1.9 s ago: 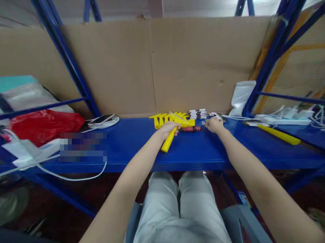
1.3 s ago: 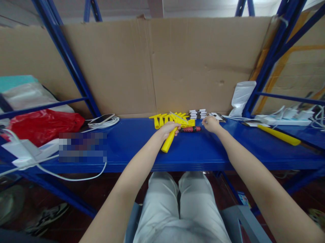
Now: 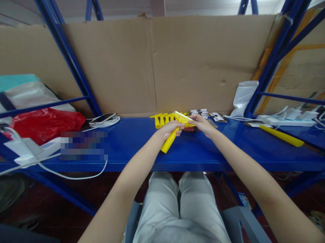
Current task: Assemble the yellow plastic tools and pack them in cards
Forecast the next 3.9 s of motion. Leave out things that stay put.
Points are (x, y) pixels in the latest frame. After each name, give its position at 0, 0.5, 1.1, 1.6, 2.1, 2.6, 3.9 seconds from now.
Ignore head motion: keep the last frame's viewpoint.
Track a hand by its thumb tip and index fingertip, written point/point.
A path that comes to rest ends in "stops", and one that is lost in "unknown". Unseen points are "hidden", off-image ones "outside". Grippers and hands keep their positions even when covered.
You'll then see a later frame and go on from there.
red and black screwdriver: (189, 129) (189, 129) (189, 129) (189, 129) (203, 117) (202, 114) (200, 114)
left hand: (185, 126)/(183, 123) (185, 126)/(182, 123) (185, 123)/(181, 121) (179, 123)/(176, 121) (177, 125)/(175, 122) (177, 127)/(178, 124) (176, 128)/(176, 124)
right hand: (186, 121)/(189, 119) (186, 122)/(189, 121) (189, 117)/(191, 120) (191, 131)/(197, 130) (211, 102)/(216, 109) (215, 101)/(218, 108) (211, 103)/(212, 104)

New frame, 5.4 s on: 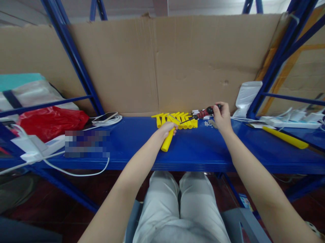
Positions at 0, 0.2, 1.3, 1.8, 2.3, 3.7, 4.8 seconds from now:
left hand: (178, 127)/(178, 123) (178, 127)/(177, 124) (174, 125)/(174, 122) stops
right hand: (213, 104)/(214, 105) (213, 106)/(213, 105) (212, 102)/(213, 110) (209, 103)/(209, 110) (208, 105)/(211, 111) (210, 103)/(212, 112) (211, 103)/(209, 112)

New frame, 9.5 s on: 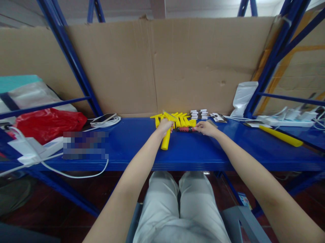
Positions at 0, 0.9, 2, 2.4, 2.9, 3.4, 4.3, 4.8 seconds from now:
yellow plastic scraper: (168, 133) (168, 133) (173, 134) (176, 129) (178, 130) (178, 130) (179, 126) (180, 126)
left hand: (173, 124)/(173, 123) (174, 124)/(174, 123) (181, 127)/(184, 121) (181, 129)/(186, 123) (183, 130)/(189, 126) (183, 129)/(189, 125) (181, 126)/(185, 119) (179, 129)/(190, 122)
right hand: (193, 128)/(195, 129) (210, 128)/(204, 125) (206, 129)/(206, 130) (205, 131)/(205, 131) (193, 125)/(194, 126) (190, 127)/(191, 129) (188, 124)/(190, 126) (190, 122)/(190, 124)

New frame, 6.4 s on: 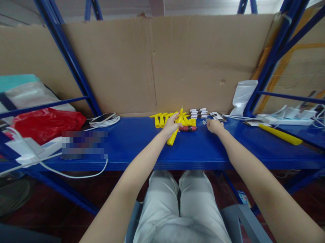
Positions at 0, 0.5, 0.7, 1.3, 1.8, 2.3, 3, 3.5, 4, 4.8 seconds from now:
red and black screwdriver: (185, 128) (185, 128) (185, 128) (185, 128) (185, 128) (185, 128) (185, 128) (189, 121) (210, 115) (210, 113)
small metal screw: hidden hidden (204, 122) (193, 120) (192, 120) hidden hidden hidden hidden hidden
left hand: (182, 126)/(180, 110) (183, 125)/(179, 111) (184, 125)/(180, 112) (188, 131)/(189, 116) (188, 131)/(190, 116) (188, 131)/(190, 116) (180, 120)/(174, 109) (178, 120)/(171, 111) (180, 124)/(175, 114) (183, 128)/(184, 120)
right hand: (208, 125)/(206, 125) (208, 127)/(205, 126) (206, 126)/(203, 125) (190, 119)/(197, 118) (190, 119)/(196, 117) (190, 119)/(196, 116) (188, 130)/(193, 129) (196, 113)/(202, 116) (225, 100)/(225, 109) (227, 99)/(225, 109)

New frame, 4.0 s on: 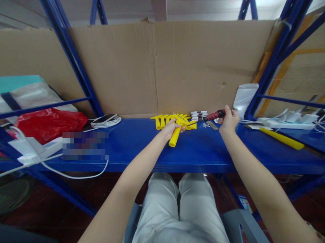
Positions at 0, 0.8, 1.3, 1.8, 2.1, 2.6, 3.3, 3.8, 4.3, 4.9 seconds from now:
red and black screwdriver: (211, 117) (211, 116) (206, 114) (204, 113) (203, 113) (200, 112) (199, 112) (199, 115) (199, 113) (199, 112)
left hand: (181, 126)/(176, 116) (184, 131)/(185, 122) (183, 129)/(182, 119) (180, 126)/(176, 116) (179, 126)/(175, 116) (178, 125)/(173, 115) stops
right hand: (226, 103)/(226, 111) (228, 102)/(227, 111) (221, 106)/(218, 107) (218, 108)/(216, 107) (216, 105)/(216, 108) (214, 104)/(216, 112) (212, 104)/(215, 112) (212, 105)/(212, 112) stops

